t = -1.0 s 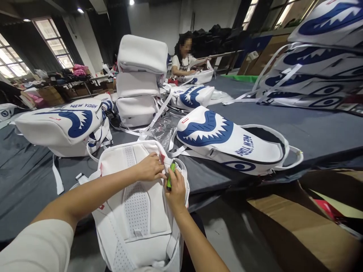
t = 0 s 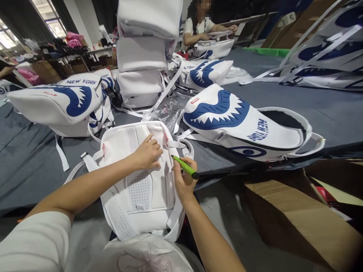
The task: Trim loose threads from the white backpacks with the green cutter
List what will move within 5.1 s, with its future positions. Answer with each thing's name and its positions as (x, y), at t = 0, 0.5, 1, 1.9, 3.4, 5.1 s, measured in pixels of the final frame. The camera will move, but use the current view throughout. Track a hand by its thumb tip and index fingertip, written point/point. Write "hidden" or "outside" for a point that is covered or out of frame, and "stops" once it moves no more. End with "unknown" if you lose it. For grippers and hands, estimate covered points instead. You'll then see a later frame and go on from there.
green thread cutter: (186, 168) (183, 169) (180, 172) (176, 169) (175, 160) (162, 186)
white shark backpack: (142, 181) (136, 178) (135, 177) (134, 175) (135, 171) (153, 165)
left hand: (160, 166)/(157, 155) (158, 166)/(156, 166) stops
right hand: (175, 162)/(178, 159) (172, 162)/(175, 166) (168, 165)/(169, 168) (165, 164)/(168, 167) (162, 159)/(165, 166) (154, 198)/(148, 188)

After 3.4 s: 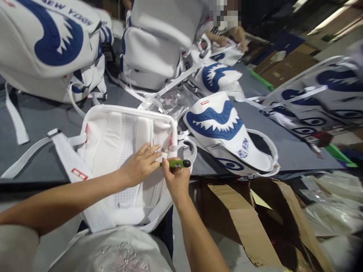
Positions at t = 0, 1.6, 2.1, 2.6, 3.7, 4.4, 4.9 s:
green thread cutter: (178, 163) (171, 198) (148, 185) (134, 177) (168, 179) (159, 172) (156, 170)
white shark backpack: (128, 166) (171, 175) (158, 175) (152, 175) (144, 196) (142, 189) (142, 187)
right hand: (163, 160)/(163, 166) (158, 211)/(156, 201) unknown

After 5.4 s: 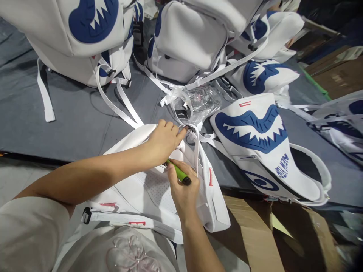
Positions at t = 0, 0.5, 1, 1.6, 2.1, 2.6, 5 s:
green thread cutter: (179, 173) (179, 174) (179, 174) (174, 171) (168, 167) (169, 175) (168, 188)
white shark backpack: (159, 185) (159, 185) (157, 184) (154, 182) (169, 185) (142, 186) (163, 198)
left hand: (174, 144)/(186, 128) (173, 143)/(185, 128) (172, 144)/(184, 128) (172, 143)/(182, 127) (173, 148)/(198, 128) (147, 146)/(176, 126) (139, 154)/(153, 115)
right hand: (171, 166)/(170, 162) (171, 165)/(170, 163) (171, 166)/(170, 162) (169, 164)/(168, 161) (164, 161)/(164, 165) (168, 171)/(167, 175) (156, 187)/(154, 181)

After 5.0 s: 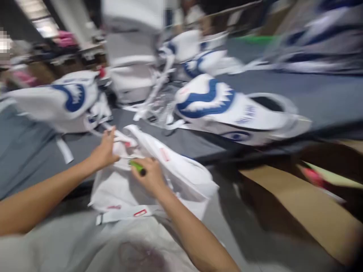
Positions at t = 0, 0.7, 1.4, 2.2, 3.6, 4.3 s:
green thread cutter: (138, 168) (123, 162) stops
white shark backpack: (147, 181) (143, 174) (141, 172) (140, 170) (139, 170) (135, 173)
left hand: (117, 157)/(113, 130) (114, 157)/(117, 136) stops
right hand: (128, 169)/(127, 166) (119, 163)/(117, 160) (119, 161)/(117, 158) (120, 162)/(119, 159) (121, 162)/(117, 159) (119, 163)/(116, 160)

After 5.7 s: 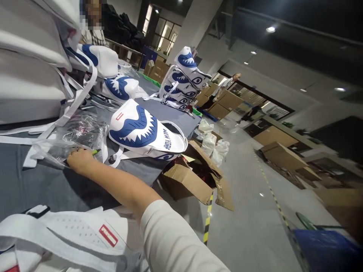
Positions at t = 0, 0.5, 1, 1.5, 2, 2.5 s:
green thread cutter: (93, 153) (101, 160) (96, 180) (80, 245) outside outside
small black tag card: hidden hidden (84, 167) outside outside hidden
right hand: (74, 161)/(74, 162) (81, 173)/(85, 177) (72, 172)/(76, 167) outside/(48, 260) outside outside

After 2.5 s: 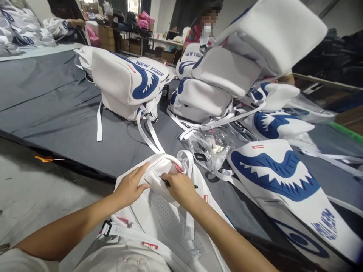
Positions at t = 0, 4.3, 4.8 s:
green thread cutter: (168, 183) hidden (244, 246)
white shark backpack: (162, 212) hidden (158, 35)
white shark backpack: (286, 196) hidden (159, 199)

